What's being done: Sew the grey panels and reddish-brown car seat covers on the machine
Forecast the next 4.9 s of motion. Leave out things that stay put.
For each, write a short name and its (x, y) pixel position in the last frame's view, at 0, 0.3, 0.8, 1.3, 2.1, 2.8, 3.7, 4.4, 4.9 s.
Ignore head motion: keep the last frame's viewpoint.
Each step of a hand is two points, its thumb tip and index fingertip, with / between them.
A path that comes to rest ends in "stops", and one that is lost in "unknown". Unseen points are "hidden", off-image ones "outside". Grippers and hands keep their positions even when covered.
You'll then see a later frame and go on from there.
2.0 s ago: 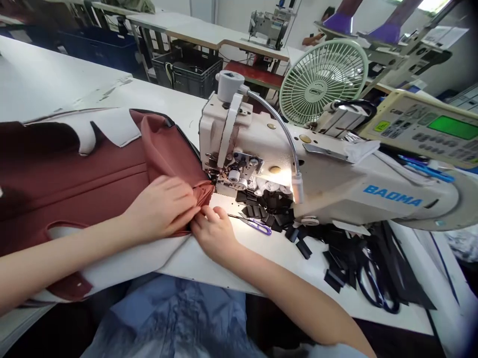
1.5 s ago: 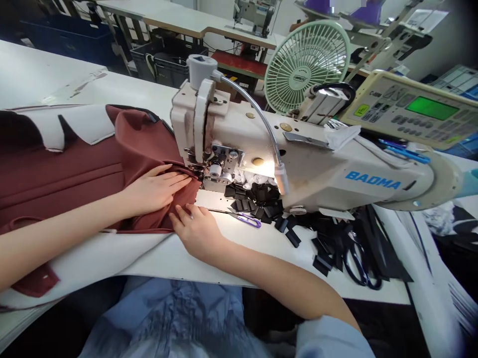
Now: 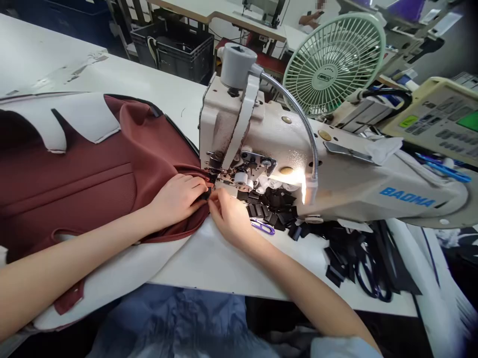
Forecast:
reddish-brown car seat cover: (93, 189) (92, 188) (96, 192) (104, 172) (108, 162) (98, 160) (108, 147) (100, 149) (88, 151)
small black fabric tab: (208, 194) (208, 192) (211, 190) (212, 180) hidden hidden hidden hidden hidden
small black fabric tab: hidden hidden hidden hidden (246, 209) (206, 191) hidden hidden hidden
left hand: (205, 198)/(206, 191) (202, 193)/(208, 190) (204, 192)/(210, 188) (205, 179)/(204, 180) (202, 194)/(203, 200) (203, 191)/(207, 193) (206, 174)/(205, 175) (210, 175)/(209, 173) (195, 179)/(198, 175)
right hand: (209, 202)/(207, 197) (205, 221)/(200, 219) (210, 223)/(210, 225) (208, 213)/(201, 204) (256, 209)/(251, 209) (199, 215)/(196, 214) (206, 207)/(200, 203) (205, 206)/(199, 201) (213, 205)/(208, 199)

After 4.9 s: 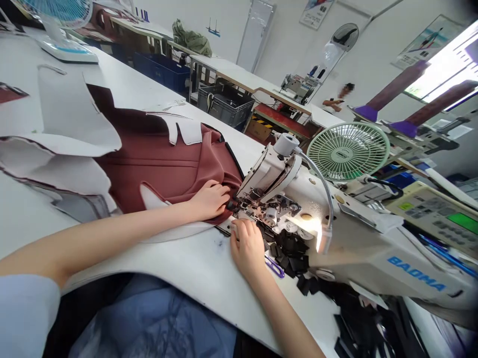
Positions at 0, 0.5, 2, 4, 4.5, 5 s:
reddish-brown car seat cover: (164, 164) (36, 250) outside hidden (47, 198) (49, 200)
left hand: (225, 204)/(227, 202) (121, 234)/(132, 230) outside unknown
right hand: (235, 231)/(231, 225) (262, 262)/(261, 254) (164, 231)/(173, 238) unknown

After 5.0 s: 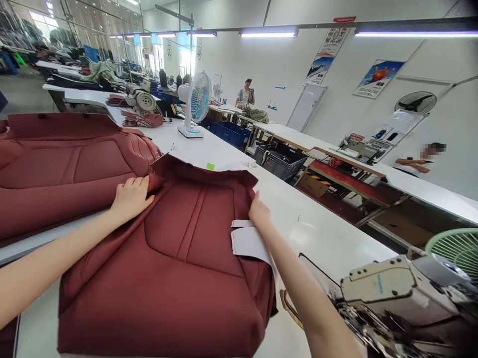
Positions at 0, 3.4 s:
reddish-brown car seat cover: (176, 259) (228, 233)
left hand: (158, 194)/(152, 181) (176, 195)/(168, 177)
right hand: (246, 205)/(253, 192) (256, 297)/(259, 283)

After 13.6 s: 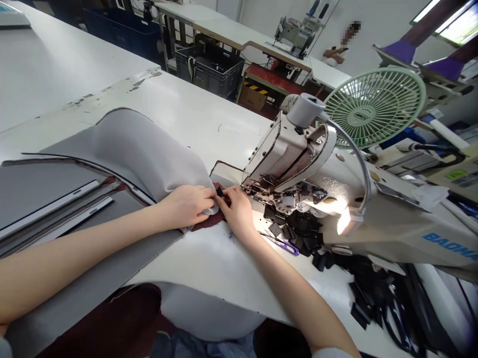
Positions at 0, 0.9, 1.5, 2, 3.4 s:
reddish-brown side strip with grey backing: (168, 298) (176, 305) (203, 307) (204, 307) (212, 309)
grey panel with plastic strips: (101, 194) (111, 191) (137, 192) (138, 192) (151, 193)
left hand: (205, 209)/(203, 211) (210, 210)/(216, 204) (227, 206)/(230, 203) (230, 205)/(230, 204) (235, 203)/(234, 206)
right hand: (219, 195)/(219, 197) (222, 229)/(218, 213) (228, 219)/(223, 221) (230, 219)/(225, 219) (234, 218)/(230, 219)

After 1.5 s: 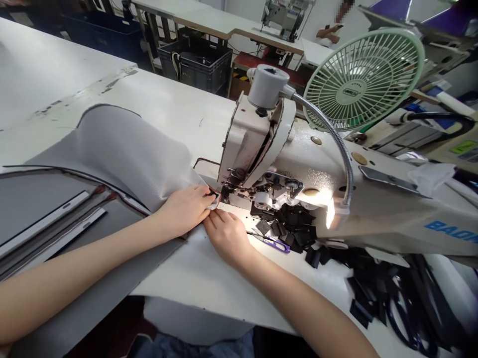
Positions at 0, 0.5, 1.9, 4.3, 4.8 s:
reddish-brown side strip with grey backing: (179, 318) (180, 319) (188, 321) hidden (197, 322)
grey panel with plastic strips: (97, 199) (99, 199) (113, 199) (113, 232) (113, 228)
left hand: (206, 206)/(212, 202) (210, 205)/(212, 203) (216, 202)/(217, 204) (220, 219)/(221, 221) (215, 210)/(217, 212)

